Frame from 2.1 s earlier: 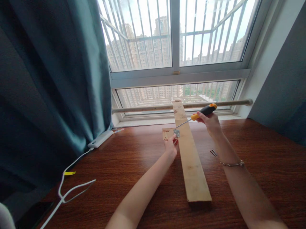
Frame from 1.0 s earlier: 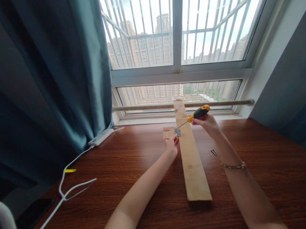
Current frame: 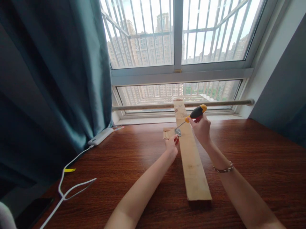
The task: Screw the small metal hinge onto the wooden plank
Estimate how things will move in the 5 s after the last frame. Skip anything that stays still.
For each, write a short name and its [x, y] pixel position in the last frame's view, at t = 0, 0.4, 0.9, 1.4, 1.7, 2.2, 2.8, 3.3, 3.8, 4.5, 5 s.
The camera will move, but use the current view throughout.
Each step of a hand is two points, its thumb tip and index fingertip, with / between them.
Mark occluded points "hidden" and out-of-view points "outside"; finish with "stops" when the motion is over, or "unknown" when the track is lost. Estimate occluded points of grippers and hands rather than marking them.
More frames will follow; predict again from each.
black and yellow screwdriver: [191, 117] [190, 118] [188, 120] [203, 114] [223, 120] [224, 133] [222, 134] [223, 134] [224, 135] [228, 137] [228, 137]
black screw: [215, 152] [215, 152] [215, 152] [215, 152] [215, 152] [215, 152] [215, 152] [215, 152] [215, 152] [214, 144] [182, 131]
right hand: [188, 117]/[194, 116] [185, 118]/[189, 115] [182, 121]/[189, 121] [200, 109]/[204, 113] [216, 113]/[218, 116] [217, 134]/[220, 133] [219, 135]/[226, 135] [218, 137]/[224, 136] [213, 142]/[214, 141] [211, 144]/[212, 143] [182, 131]/[182, 131]

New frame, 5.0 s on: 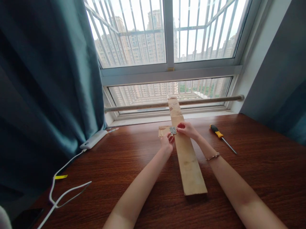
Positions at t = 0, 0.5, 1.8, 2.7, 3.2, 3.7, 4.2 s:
black and yellow screwdriver: [221, 136] [221, 136] [220, 135] [199, 112] [190, 115] [187, 116] [185, 117]
right hand: [176, 129]/[177, 129] [175, 132]/[176, 132] [214, 132]/[218, 130] [197, 111]/[200, 110] [187, 114]/[191, 113] unknown

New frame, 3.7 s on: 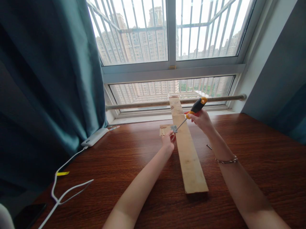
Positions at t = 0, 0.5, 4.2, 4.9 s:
black and yellow screwdriver: [190, 115] [188, 116] [222, 137] [222, 137]
black screw: [209, 147] [209, 147] [208, 141] [174, 129]

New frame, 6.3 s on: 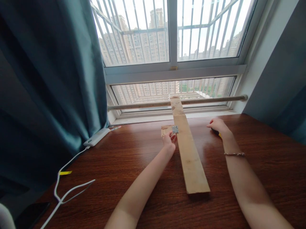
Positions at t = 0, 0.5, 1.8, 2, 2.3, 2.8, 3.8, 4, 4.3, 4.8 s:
black and yellow screwdriver: [221, 135] [223, 136] [193, 116] [193, 115] [191, 115] [188, 116] [193, 116] [191, 116] [189, 117] [191, 115]
right hand: [207, 126]/[209, 126] [218, 137]/[220, 135] [189, 115]/[192, 113] [191, 114]/[194, 113] [187, 115]/[190, 114] [186, 120]/[188, 116] [187, 113]/[191, 117] [186, 114]/[191, 117] [182, 115]/[188, 117] [186, 112]/[190, 114]

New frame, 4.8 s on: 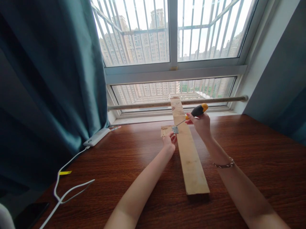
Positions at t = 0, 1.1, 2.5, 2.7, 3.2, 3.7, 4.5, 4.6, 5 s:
black and yellow screwdriver: [191, 116] [191, 115] [188, 117] [187, 117] [190, 117] [186, 119] stops
right hand: [186, 112]/[190, 114] [187, 113]/[192, 113] [183, 115]/[187, 114] [183, 115]/[189, 114] [185, 116]/[190, 115] [182, 119]/[186, 120] [183, 118]/[187, 121] stops

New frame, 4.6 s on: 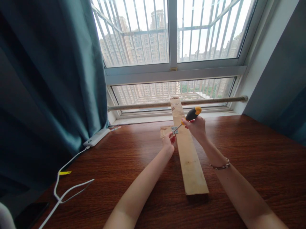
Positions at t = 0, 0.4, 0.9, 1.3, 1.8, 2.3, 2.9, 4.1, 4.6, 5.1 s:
black and yellow screwdriver: [186, 120] [185, 120] [185, 121] [184, 121] [186, 120] [189, 119] [187, 120] [211, 118] [219, 135] [218, 141]
right hand: [183, 119]/[186, 122] [182, 119]/[186, 123] [181, 119]/[185, 123] [182, 126]/[182, 123] [182, 118]/[188, 126] [185, 118]/[191, 125] [180, 123]/[182, 118] [210, 104]/[209, 112] [215, 134]/[214, 136] [215, 138]/[217, 139]

